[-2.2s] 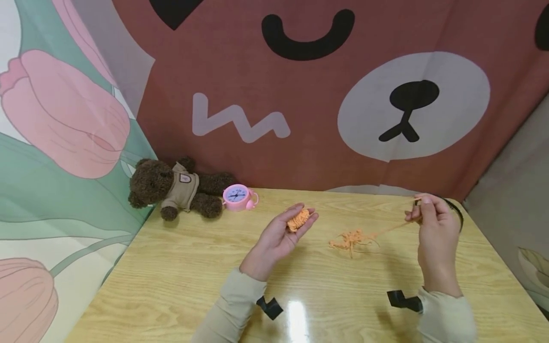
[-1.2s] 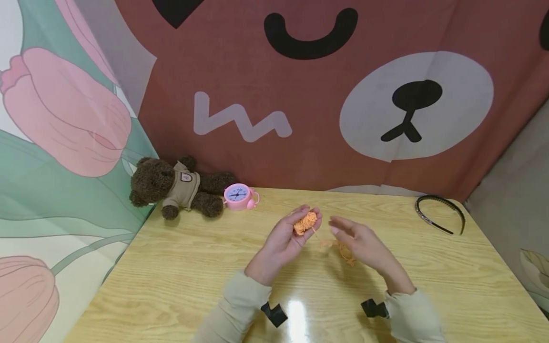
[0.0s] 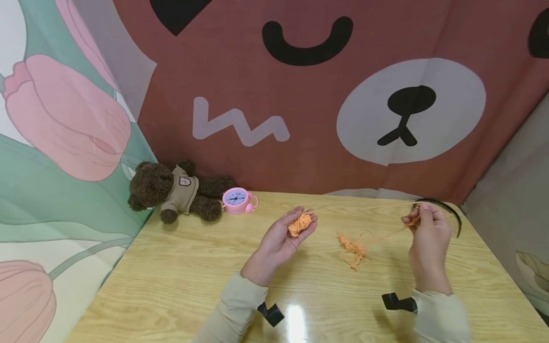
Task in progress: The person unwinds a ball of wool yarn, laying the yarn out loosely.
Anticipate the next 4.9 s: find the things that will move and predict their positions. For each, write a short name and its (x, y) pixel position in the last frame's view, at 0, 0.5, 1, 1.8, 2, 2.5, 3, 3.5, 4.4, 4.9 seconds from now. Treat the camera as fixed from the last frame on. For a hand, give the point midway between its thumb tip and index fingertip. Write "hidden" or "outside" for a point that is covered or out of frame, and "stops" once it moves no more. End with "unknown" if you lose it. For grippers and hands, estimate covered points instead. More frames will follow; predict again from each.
orange yarn ball: (299, 224) (307, 228) (301, 226) (290, 219) (295, 222) (308, 230) (305, 228) (299, 225) (306, 229) (302, 226)
left hand: (304, 209) (313, 214) (308, 209) (294, 203) (300, 206) (316, 216) (311, 213) (306, 209) (313, 214) (309, 210)
right hand: (421, 203) (349, 214) (357, 218) (419, 204) (377, 217) (342, 220) (368, 213) (440, 203) (332, 234) (404, 203)

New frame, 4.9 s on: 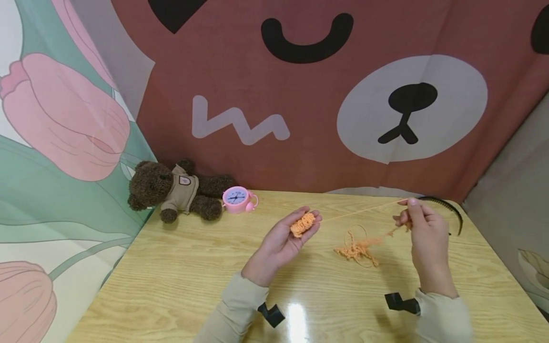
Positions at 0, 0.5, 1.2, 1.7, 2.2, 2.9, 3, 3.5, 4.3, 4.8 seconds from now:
orange yarn ball: (302, 225) (302, 226) (310, 230) (306, 227) (295, 220) (306, 227) (307, 228) (300, 223) (293, 219) (306, 228)
left hand: (309, 209) (310, 209) (316, 215) (311, 212) (298, 205) (308, 212) (311, 214) (304, 208) (295, 204) (309, 213)
right hand: (405, 201) (440, 200) (342, 217) (350, 230) (423, 200) (352, 213) (337, 223) (375, 209) (434, 205) (344, 220)

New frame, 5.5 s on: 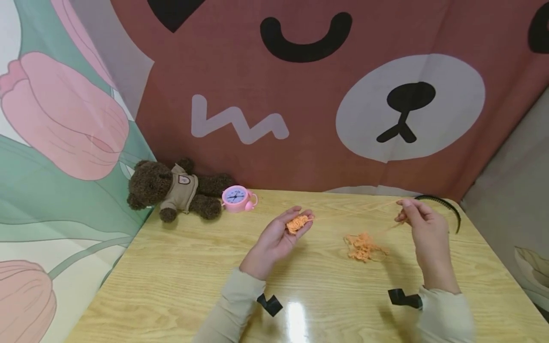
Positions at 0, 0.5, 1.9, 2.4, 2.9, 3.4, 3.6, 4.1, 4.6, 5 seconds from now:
orange yarn ball: (298, 224) (284, 216) (303, 224) (299, 222) (295, 220) (297, 222) (299, 223) (307, 225) (301, 224) (298, 222)
left hand: (301, 210) (287, 202) (311, 213) (307, 211) (302, 207) (303, 208) (306, 209) (313, 209) (307, 209) (302, 209)
right hand: (402, 201) (437, 206) (346, 222) (391, 201) (427, 201) (397, 212) (373, 216) (330, 225) (352, 214) (373, 206)

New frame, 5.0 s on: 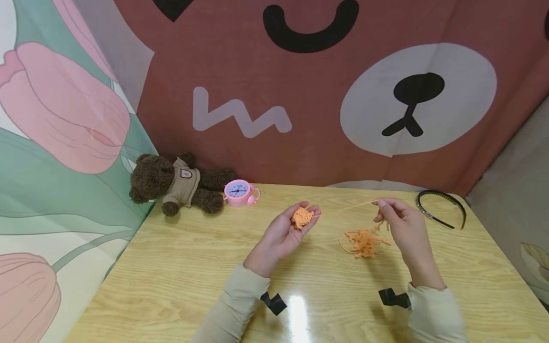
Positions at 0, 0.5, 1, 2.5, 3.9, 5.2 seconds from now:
right hand: (377, 202) (402, 198) (427, 196) (386, 223) (385, 206) (410, 199)

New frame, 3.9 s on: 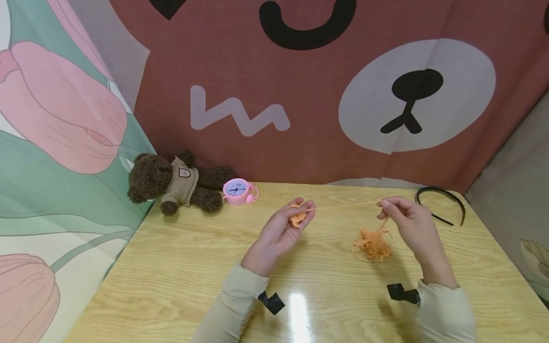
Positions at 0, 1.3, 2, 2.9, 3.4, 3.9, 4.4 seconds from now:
left hand: (305, 203) (297, 198) (309, 204) (308, 203) (309, 204) (305, 202) (296, 196)
right hand: (383, 204) (408, 197) (329, 223) (378, 201) (398, 196) (430, 191) (469, 195)

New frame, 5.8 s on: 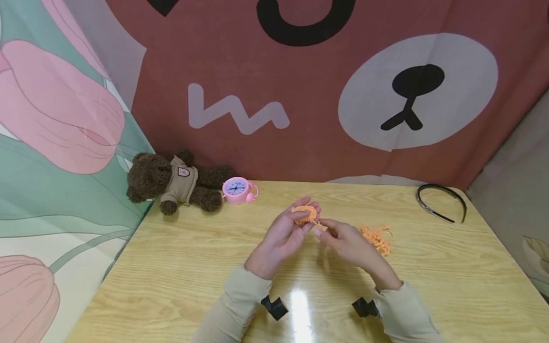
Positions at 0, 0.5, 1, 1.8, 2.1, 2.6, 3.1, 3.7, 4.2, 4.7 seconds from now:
orange yarn ball: (306, 214) (298, 209) (298, 208) (288, 203) (288, 203) (303, 212) (307, 213) (300, 209) (284, 202) (281, 200)
left hand: (312, 204) (303, 199) (302, 197) (287, 193) (285, 194) (303, 200) (308, 202) (301, 198) (285, 191) (282, 190)
right hand: (318, 225) (358, 204) (397, 192) (473, 191) (462, 192) (382, 199) (330, 225) (394, 193) (434, 190) (500, 196)

